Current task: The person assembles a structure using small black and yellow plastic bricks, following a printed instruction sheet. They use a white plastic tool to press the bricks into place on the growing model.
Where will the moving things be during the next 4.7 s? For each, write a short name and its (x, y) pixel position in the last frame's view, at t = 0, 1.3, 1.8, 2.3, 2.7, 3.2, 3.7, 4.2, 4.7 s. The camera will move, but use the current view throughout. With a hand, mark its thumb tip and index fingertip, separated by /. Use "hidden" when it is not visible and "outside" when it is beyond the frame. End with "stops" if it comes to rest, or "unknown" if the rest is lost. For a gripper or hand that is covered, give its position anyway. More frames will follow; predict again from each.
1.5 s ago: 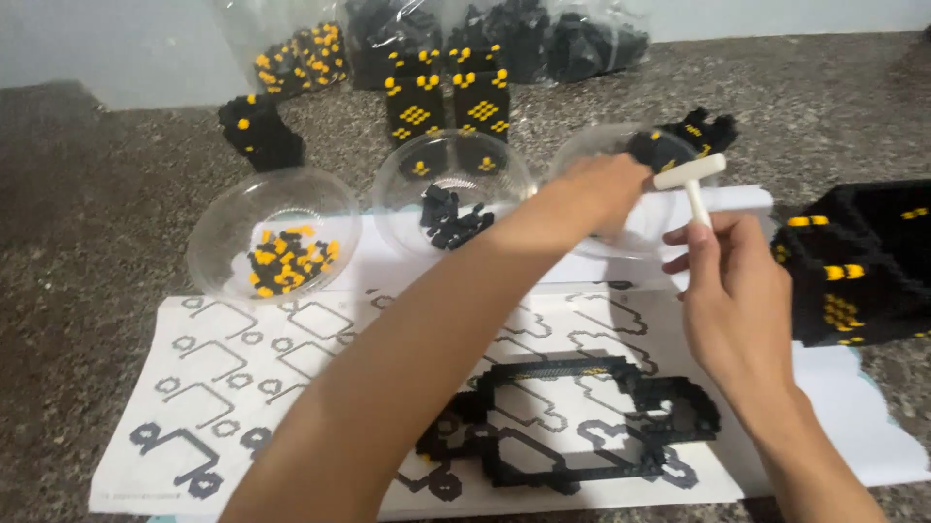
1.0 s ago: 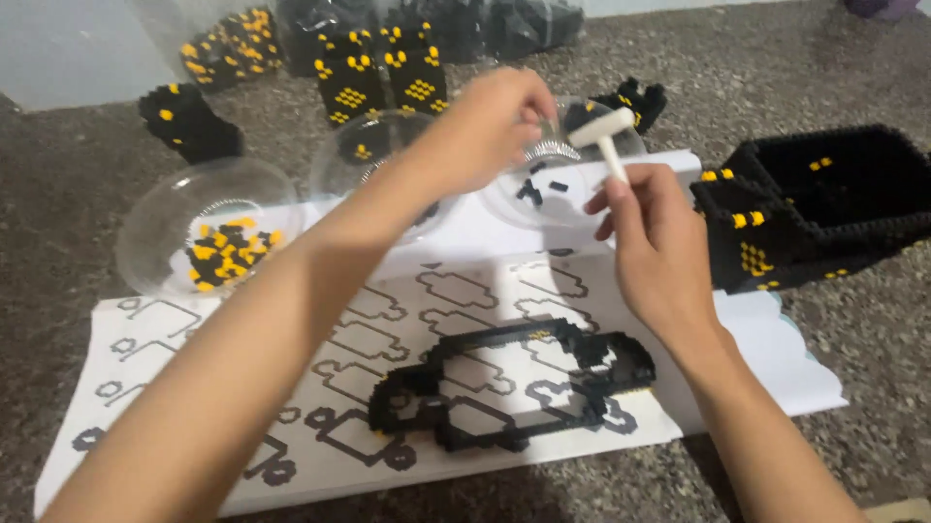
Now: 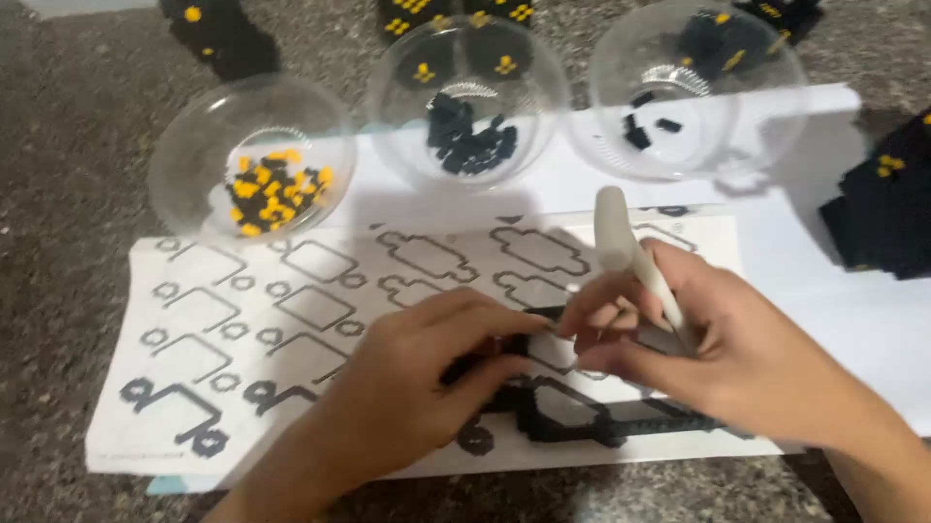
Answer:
white plastic mallet tool: (634, 254) (572, 304) (598, 336) (632, 331) (640, 329) (641, 327) (647, 332) (658, 349) (633, 378)
small black brick: (557, 333) (517, 423) (567, 448) (576, 448) (574, 446) (572, 448) (570, 450) (580, 457) (567, 447)
right hand: (590, 349)/(596, 325) (484, 408)/(499, 390) (511, 416)/(526, 411) (550, 415)/(562, 419) (577, 419)/(613, 419) (581, 423)/(622, 421) (593, 426)/(638, 414) (582, 426)/(588, 438) (558, 429)/(559, 414)

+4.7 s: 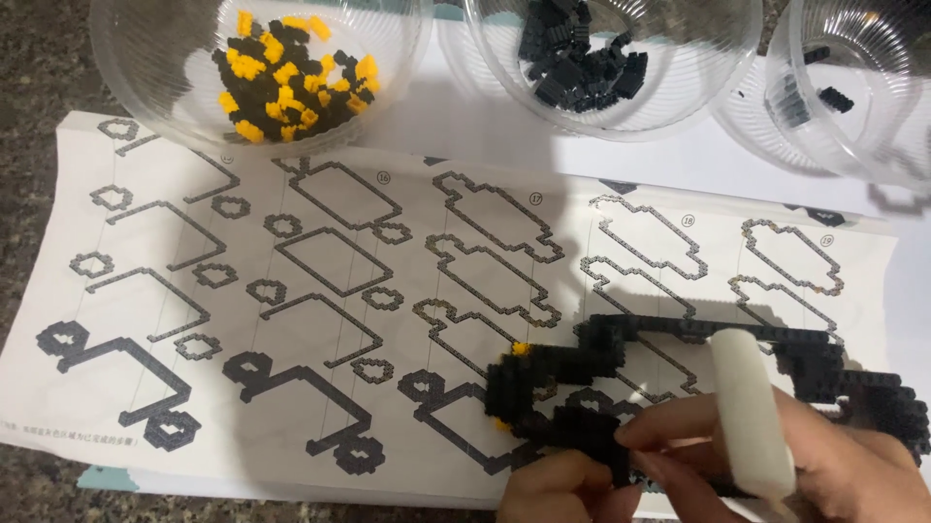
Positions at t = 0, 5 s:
white plastic mallet tool: (754, 424) (807, 407)
right hand: (635, 462)/(636, 443) (739, 452)/(752, 352)

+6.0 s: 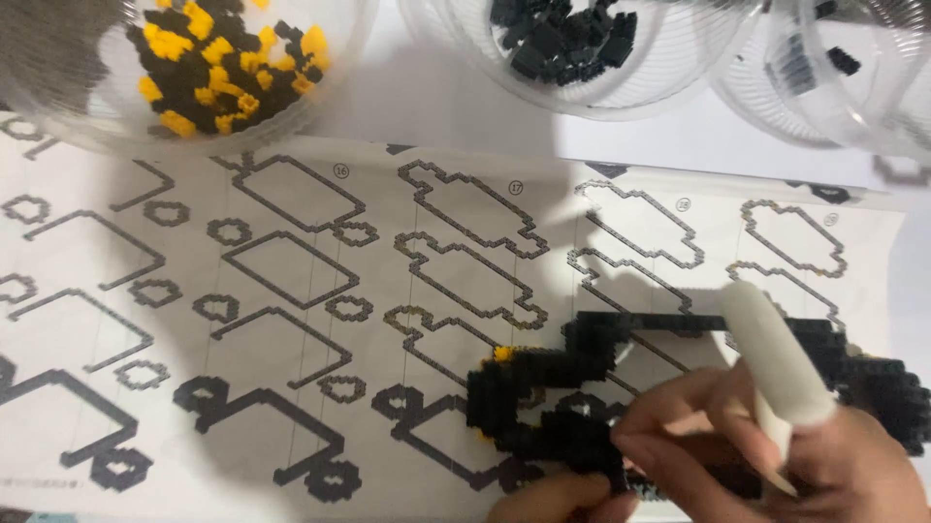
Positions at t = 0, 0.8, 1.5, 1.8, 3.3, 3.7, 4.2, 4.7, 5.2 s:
white plastic mallet tool: (778, 378) (742, 350) (739, 355) (734, 357) (758, 441) (667, 511) outside (746, 361) outside
small black brick: (617, 477) (612, 484) (606, 499) (609, 496) hidden hidden hidden hidden hidden
left hand: (631, 509)/(617, 507) outside outside outside (563, 519)/(545, 508) (561, 511)/(550, 501) outside/(573, 442) (546, 343)/(551, 298) outside/(561, 368)
right hand: (638, 461)/(750, 492) (630, 450)/(646, 447) (607, 450)/(735, 484) (619, 453)/(732, 480) outside/(779, 444) outside/(719, 492) outside/(706, 490) (833, 430)/(778, 369) outside

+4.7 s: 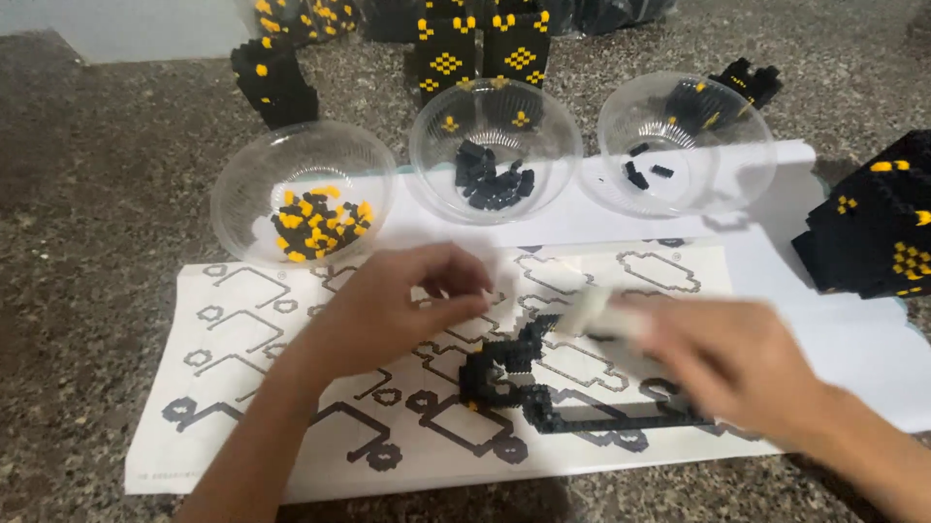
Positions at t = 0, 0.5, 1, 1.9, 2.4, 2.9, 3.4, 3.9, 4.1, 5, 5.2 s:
white plastic mallet tool: (596, 315) (676, 220) (689, 207) (730, 174) (737, 165) (742, 176) (664, 294) (729, 368) (760, 399) (653, 361) (660, 361)
tiny black brick: hidden hidden hidden hidden hidden hidden (587, 372) (578, 400) (578, 400) (566, 427) (569, 428)
left hand: (484, 309)/(487, 292) (495, 411)/(505, 336) (491, 412)/(504, 336) (492, 416)/(504, 346) (318, 188)/(360, 185) (384, 206)/(421, 186) (564, 366)/(563, 375) (530, 374)/(550, 375) (530, 374)/(539, 387) (523, 370)/(532, 376) (521, 371)/(530, 378)
right hand: (642, 339)/(615, 317) (699, 250)/(680, 242) (710, 237)/(684, 223) (743, 207)/(711, 215) (754, 201)/(714, 207) (763, 216)/(719, 222) (617, 399)/(667, 374) (657, 390)/(682, 422) (714, 373)/(705, 426) (586, 428)/(579, 419) (588, 431)/(582, 422)

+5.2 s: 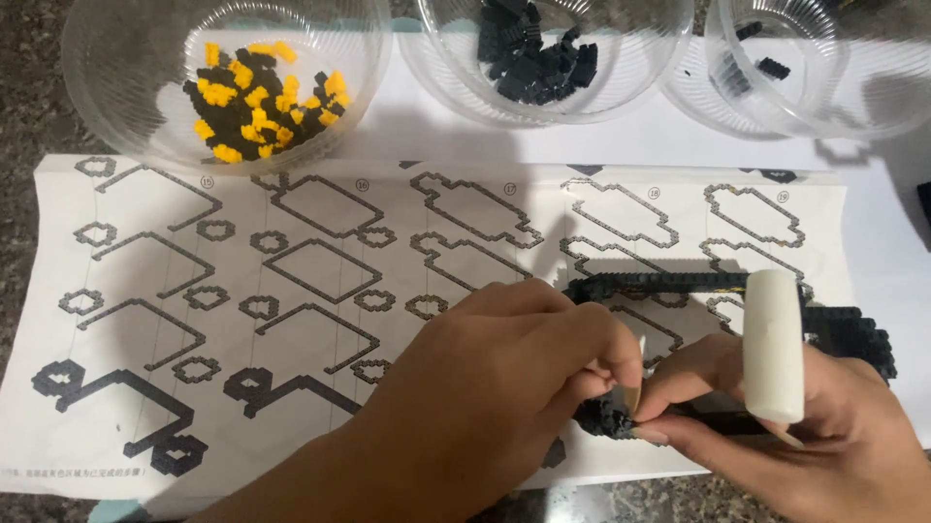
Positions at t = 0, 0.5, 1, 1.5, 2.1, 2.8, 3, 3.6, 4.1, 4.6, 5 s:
white plastic mallet tool: (774, 352) (762, 349) (743, 346) (764, 387) (784, 349) (777, 353) (779, 355) (793, 371) (797, 374) (779, 380) (738, 373)
left hand: (589, 367)/(612, 386) (592, 382)/(620, 396) (590, 395)/(627, 401) (589, 398)/(627, 396) (596, 383)/(622, 403) (568, 394)/(615, 399) (581, 395)/(615, 391) (575, 348)/(595, 347) (571, 357)/(597, 353) (660, 484)/(632, 433) outside/(623, 475)
right hand: (649, 431)/(642, 419) (645, 434)/(633, 406) (651, 430)/(638, 398) (655, 452)/(654, 406) (660, 440)/(772, 450) (657, 448)/(749, 453) (656, 449)/(755, 451) (653, 438)/(761, 453) (647, 435)/(763, 452) (654, 445)/(738, 443) (652, 439)/(645, 412)

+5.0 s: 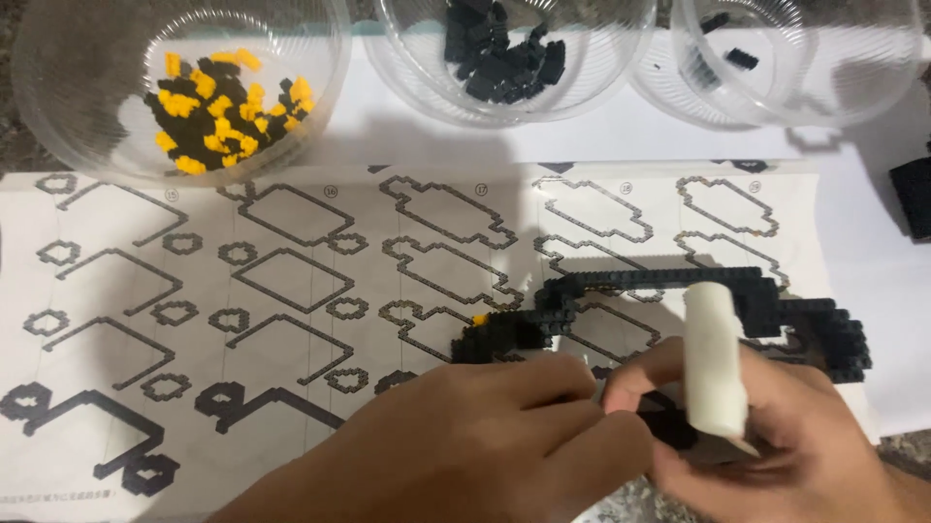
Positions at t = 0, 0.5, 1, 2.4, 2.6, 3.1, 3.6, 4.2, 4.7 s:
white plastic mallet tool: (714, 366) (688, 369) (642, 412) (681, 433) (670, 442) (651, 436) outside outside outside
left hand: outside/(593, 477) (557, 440)/(585, 413) (547, 430)/(575, 404) (551, 426)/(580, 416) (555, 425)/(577, 414) (559, 424)/(581, 414) outside (667, 14)/outside (741, 30)/(765, 27)
right hand: (633, 436)/(625, 409) (765, 402)/(711, 363) (738, 427)/(662, 347) (754, 448)/(682, 350) (742, 442)/(676, 354) (738, 433)/(654, 371) outside/(913, 228) outside outside

